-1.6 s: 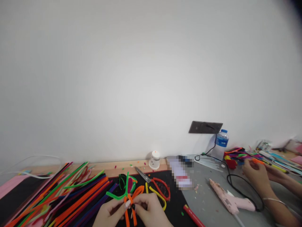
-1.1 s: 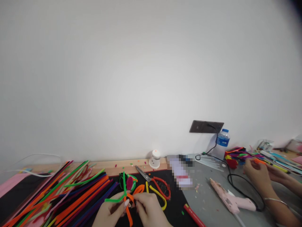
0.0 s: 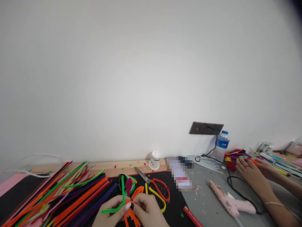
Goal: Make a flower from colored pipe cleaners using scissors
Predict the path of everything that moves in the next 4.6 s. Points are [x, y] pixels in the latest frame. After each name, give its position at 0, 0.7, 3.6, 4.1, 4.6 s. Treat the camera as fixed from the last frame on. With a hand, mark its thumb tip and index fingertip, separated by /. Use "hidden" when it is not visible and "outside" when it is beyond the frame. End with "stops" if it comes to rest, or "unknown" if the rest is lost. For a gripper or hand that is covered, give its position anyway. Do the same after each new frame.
right hand: [134, 205]/[133, 212] [135, 203]/[134, 211] [131, 203]/[135, 199] [134, 200]/[140, 203] [129, 213]/[134, 200]

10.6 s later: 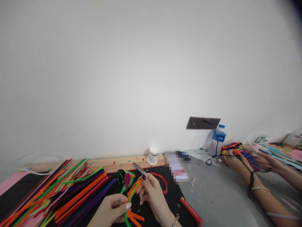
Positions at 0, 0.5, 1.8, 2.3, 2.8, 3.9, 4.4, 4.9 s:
orange and green pipe cleaner bundle: [130, 204] [129, 201] [127, 194] [125, 192] [126, 191] [126, 196] [126, 203] [125, 204]
left hand: [132, 203]/[129, 207] [132, 201]/[129, 205] [127, 194]/[127, 197] [123, 191]/[123, 191] unknown
right hand: [143, 176]/[139, 180] [137, 186]/[138, 184] [140, 183]/[141, 185] [136, 195]/[137, 198] [139, 189]/[142, 194] [132, 192]/[134, 194] [131, 193]/[134, 197] [129, 197]/[133, 200]

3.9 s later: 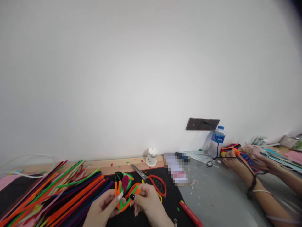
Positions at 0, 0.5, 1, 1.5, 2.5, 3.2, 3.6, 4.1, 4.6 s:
orange and green pipe cleaner bundle: [124, 201] [124, 208] [122, 209] [122, 207] [123, 205] [123, 206] [123, 209] [123, 213] [124, 213]
left hand: [122, 197]/[122, 197] [132, 207]/[131, 208] [131, 209]/[127, 215] [130, 204]/[125, 213] [121, 196]/[124, 187] [121, 196]/[118, 202] [127, 200]/[130, 207] [126, 201]/[134, 198] [129, 207]/[134, 197]
right hand: [130, 196]/[132, 198] [129, 197]/[132, 201] [127, 202]/[131, 205] [129, 203]/[133, 203] [132, 200]/[133, 204] [128, 200]/[131, 203] [125, 203]/[129, 206] [122, 210]/[124, 213] [125, 204]/[128, 206]

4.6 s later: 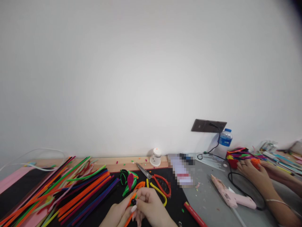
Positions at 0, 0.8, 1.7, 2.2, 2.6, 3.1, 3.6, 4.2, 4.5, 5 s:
orange and green pipe cleaner bundle: [131, 209] [135, 196] [134, 195] [134, 194] [134, 193] [134, 194] [134, 193] [134, 193] [133, 194] [134, 200]
left hand: [136, 204]/[139, 195] [134, 195]/[130, 208] [136, 196]/[130, 203] [134, 196]/[134, 198] [134, 197]/[133, 200] [134, 196]/[132, 202] [135, 198]/[134, 202] [134, 194]/[135, 200] [133, 194]/[133, 197] [135, 198]/[128, 211]
right hand: [133, 200]/[134, 203] [142, 185]/[144, 192] [142, 185]/[144, 192] [142, 185]/[144, 192] [142, 185]/[144, 191] [142, 185]/[144, 192] [141, 187]/[142, 194] [141, 187]/[143, 194] [139, 189]/[141, 194] [140, 190]/[141, 199]

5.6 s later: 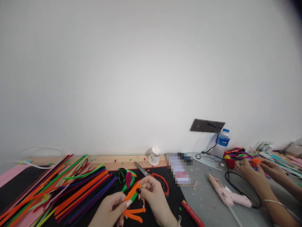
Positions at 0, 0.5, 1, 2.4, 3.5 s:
orange and green pipe cleaner bundle: [131, 202] [130, 199] [129, 191] [134, 201] [132, 196]
left hand: [133, 199]/[126, 212] [129, 195]/[123, 209] [130, 194]/[129, 195] [135, 203]/[125, 213] [132, 195]/[125, 207]
right hand: [138, 189]/[141, 189] [138, 187]/[143, 195] [138, 188]/[138, 200] [138, 186]/[141, 191] [140, 188]/[143, 194]

